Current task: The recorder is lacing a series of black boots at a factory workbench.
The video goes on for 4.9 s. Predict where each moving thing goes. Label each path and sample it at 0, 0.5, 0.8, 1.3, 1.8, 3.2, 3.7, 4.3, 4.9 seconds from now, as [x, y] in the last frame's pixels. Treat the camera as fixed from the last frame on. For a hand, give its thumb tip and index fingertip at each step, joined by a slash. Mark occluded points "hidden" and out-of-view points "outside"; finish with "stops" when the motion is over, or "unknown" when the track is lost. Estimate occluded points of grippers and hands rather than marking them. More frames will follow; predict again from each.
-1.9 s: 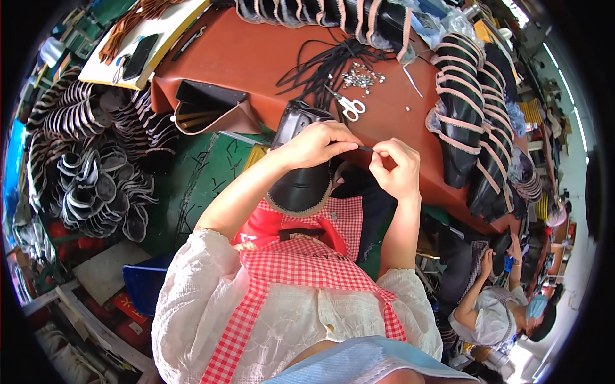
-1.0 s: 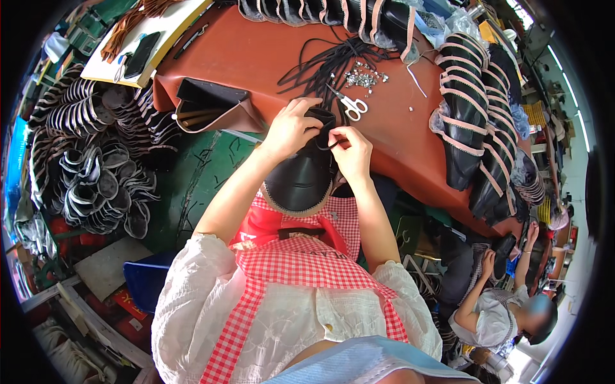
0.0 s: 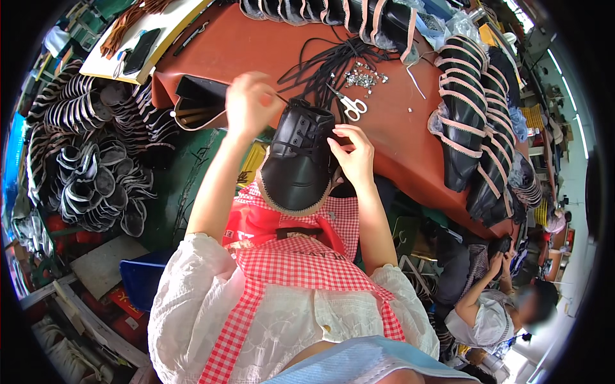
black shoelace: [300, 130] [296, 143] [276, 125] [283, 169] [290, 170] [290, 171] [335, 144] [389, 166] [335, 155]
left hand: [279, 104]/[276, 100] [285, 145]/[289, 135] [257, 114]/[260, 107] [278, 131]/[279, 127] [288, 141]/[285, 137] [291, 143]/[288, 139] [285, 141]/[286, 135] [379, 173]/[379, 172] [309, 137]/[309, 134]
right hand: [331, 139]/[335, 131] [312, 143]/[313, 135] [288, 148]/[292, 139] [308, 144]/[309, 141] [305, 146]/[307, 143] [301, 145]/[301, 141] [396, 157]/[392, 148] [404, 177]/[415, 171] [335, 143]/[338, 139]

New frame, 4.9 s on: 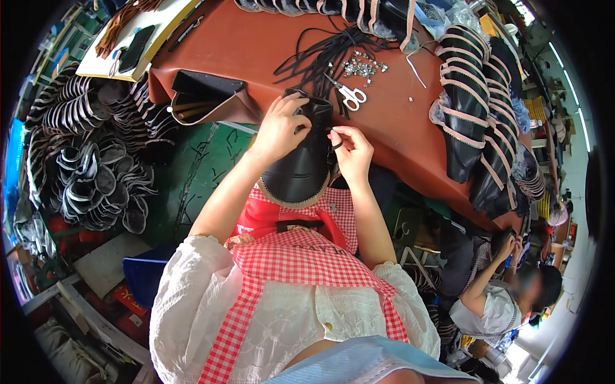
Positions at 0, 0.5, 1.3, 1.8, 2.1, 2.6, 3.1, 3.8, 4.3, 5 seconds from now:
black boot upper: [301, 156] [301, 158] [283, 154] [285, 151] [292, 154] [294, 153] [294, 153] [293, 155] [291, 147] [290, 152]
black shoelace: [333, 146] [328, 145] [261, 119] [278, 130] [295, 132] [296, 132] [297, 131] [294, 129] [309, 116] [284, 121]
left hand: [306, 128]/[306, 124] [310, 133]/[313, 126] [221, 119]/[220, 112] [272, 118]/[273, 110] [294, 113]/[295, 109] [298, 117]/[297, 113] [298, 118]/[295, 108] [299, 118]/[297, 105] [290, 118]/[290, 108] [291, 110]/[292, 109]
right hand: [334, 134]/[337, 129] [325, 135]/[329, 131] [280, 124]/[280, 116] [298, 121]/[297, 117] [314, 115]/[314, 104] [315, 112]/[315, 104] [310, 116]/[310, 108] [309, 115]/[310, 109] [336, 98]/[335, 100] [323, 119]/[322, 104]

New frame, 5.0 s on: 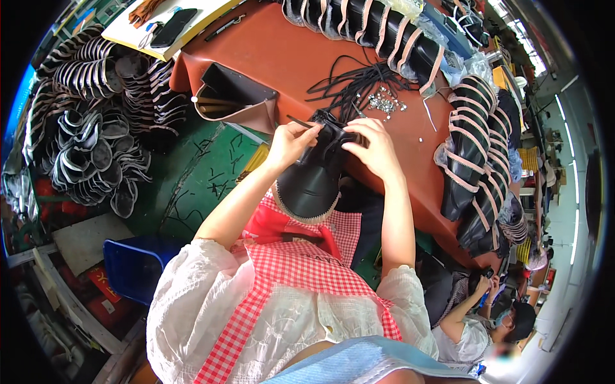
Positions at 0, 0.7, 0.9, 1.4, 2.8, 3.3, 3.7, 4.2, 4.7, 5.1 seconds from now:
black shoelace: [309, 139] [340, 148] [333, 155] [311, 171] [329, 153] [337, 137] [334, 147] [337, 158] [336, 157] [345, 155]
left hand: [319, 131]/[319, 130] [335, 157]/[347, 152] [329, 165]/[337, 158] [301, 184]/[308, 175] [325, 149]/[337, 143] [347, 122]/[349, 120] [344, 134]/[346, 132] [341, 149]/[339, 147] stops
right hand: [348, 146]/[349, 133] [350, 119]/[348, 115] [350, 123]/[348, 119] [334, 138]/[336, 135] [353, 145]/[353, 133] [343, 151]/[350, 136] [339, 154]/[342, 151] [341, 160]/[343, 158] [341, 158]/[343, 156] [351, 157]/[354, 153]

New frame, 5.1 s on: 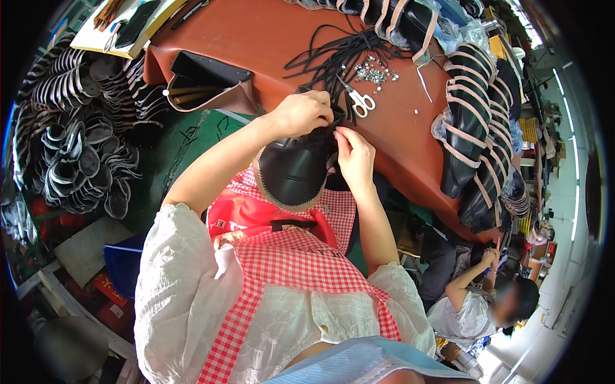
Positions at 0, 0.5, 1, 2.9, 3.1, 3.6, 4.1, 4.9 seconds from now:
black boot upper: [296, 156] [297, 155] [297, 155] [285, 166] [286, 163] [333, 65] [336, 36] [327, 36]
black shoelace: [332, 132] [333, 129] [338, 130] [267, 151] [266, 150] [290, 70] [299, 68] [292, 77]
white-handled scissors: [357, 100] [357, 100] [357, 100] [303, 143] [321, 131] [384, 155] [317, 159] [316, 159]
left hand: [324, 124]/[327, 121] [327, 124]/[328, 120] [329, 104]/[333, 101] [265, 128]/[263, 132] [267, 126]/[249, 131] [271, 95]/[278, 82] [309, 102]/[307, 79] [307, 112]/[304, 87]
right hand: [339, 134]/[341, 129] [337, 130]/[340, 130] [364, 142]/[368, 143] [309, 157]/[303, 138] [321, 146]/[320, 129] [364, 167]/[375, 145] [308, 175]/[316, 161] [307, 173]/[314, 160]

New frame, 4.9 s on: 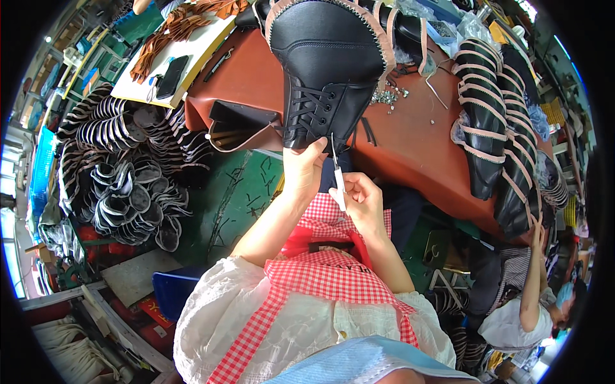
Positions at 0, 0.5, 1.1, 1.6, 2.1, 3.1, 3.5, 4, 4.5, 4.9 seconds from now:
black boot upper: [325, 72] [310, 78] [306, 87] [347, 152] [348, 172] [297, 88] [295, 82] [309, 69] [311, 65] [314, 66]
black shoelace: [306, 111] [290, 110] [280, 110] [324, 153] [302, 139] [262, 115] [267, 107] [286, 102] [308, 113] [312, 116]
white-handled scissors: [338, 179] [399, 138] stops
small metal clip: hidden hidden [388, 110] [359, 110] [337, 148] hidden hidden hidden [278, 142] [284, 153]
small metal clip: hidden hidden hidden hidden hidden hidden [391, 105] [372, 118] [335, 137] [335, 138]
left hand: [323, 139]/[318, 119] [306, 136]/[299, 119] [261, 126]/[270, 113] [316, 141]/[312, 142] [332, 162]/[317, 158] [239, 120]/[260, 114] [246, 120]/[270, 110] [300, 132]/[298, 118] [324, 143]/[317, 129] [326, 148]/[320, 137]
right hand: [333, 192]/[338, 181] [398, 152]/[402, 141] [385, 115]/[391, 115] [370, 114]/[363, 104] [345, 148]/[345, 141] [394, 110]/[400, 113] [392, 106]/[398, 107] [378, 121]/[373, 112] [341, 144]/[337, 136] [335, 145]/[334, 137]

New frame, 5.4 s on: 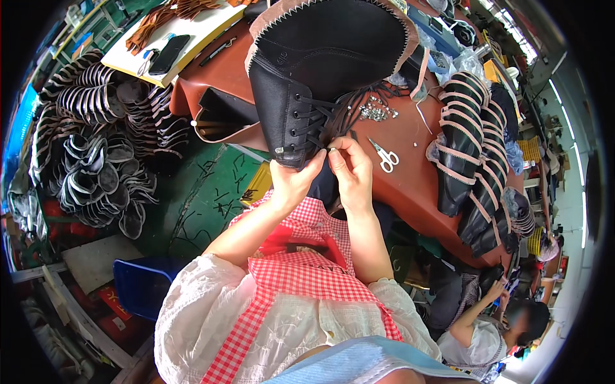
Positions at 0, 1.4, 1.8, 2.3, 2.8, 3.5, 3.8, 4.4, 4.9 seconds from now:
black boot upper: [320, 72] [479, 101] [475, 84] [475, 84] [475, 84] [471, 75] [468, 75] [481, 75] [516, 92]
stack of nested black boot uppers: [460, 142] [460, 142] [460, 142] [460, 142] [460, 142] [458, 123] [457, 121] [463, 118] [458, 110]
left hand: [321, 155]/[318, 145] [335, 109]/[334, 95] [329, 114]/[328, 104] [330, 106]/[330, 97] [387, 166]/[387, 161] [406, 189]/[411, 192] [414, 181]/[417, 195] [436, 189]/[436, 186] [403, 194]/[419, 179]
right hand: [330, 153]/[329, 150] [463, 96]/[471, 100] [408, 60]/[408, 60] [468, 146]/[472, 139] [438, 190]/[437, 188] [476, 83]/[482, 85] [465, 71]/[473, 74] [493, 84]/[487, 83] [518, 109]/[515, 96]

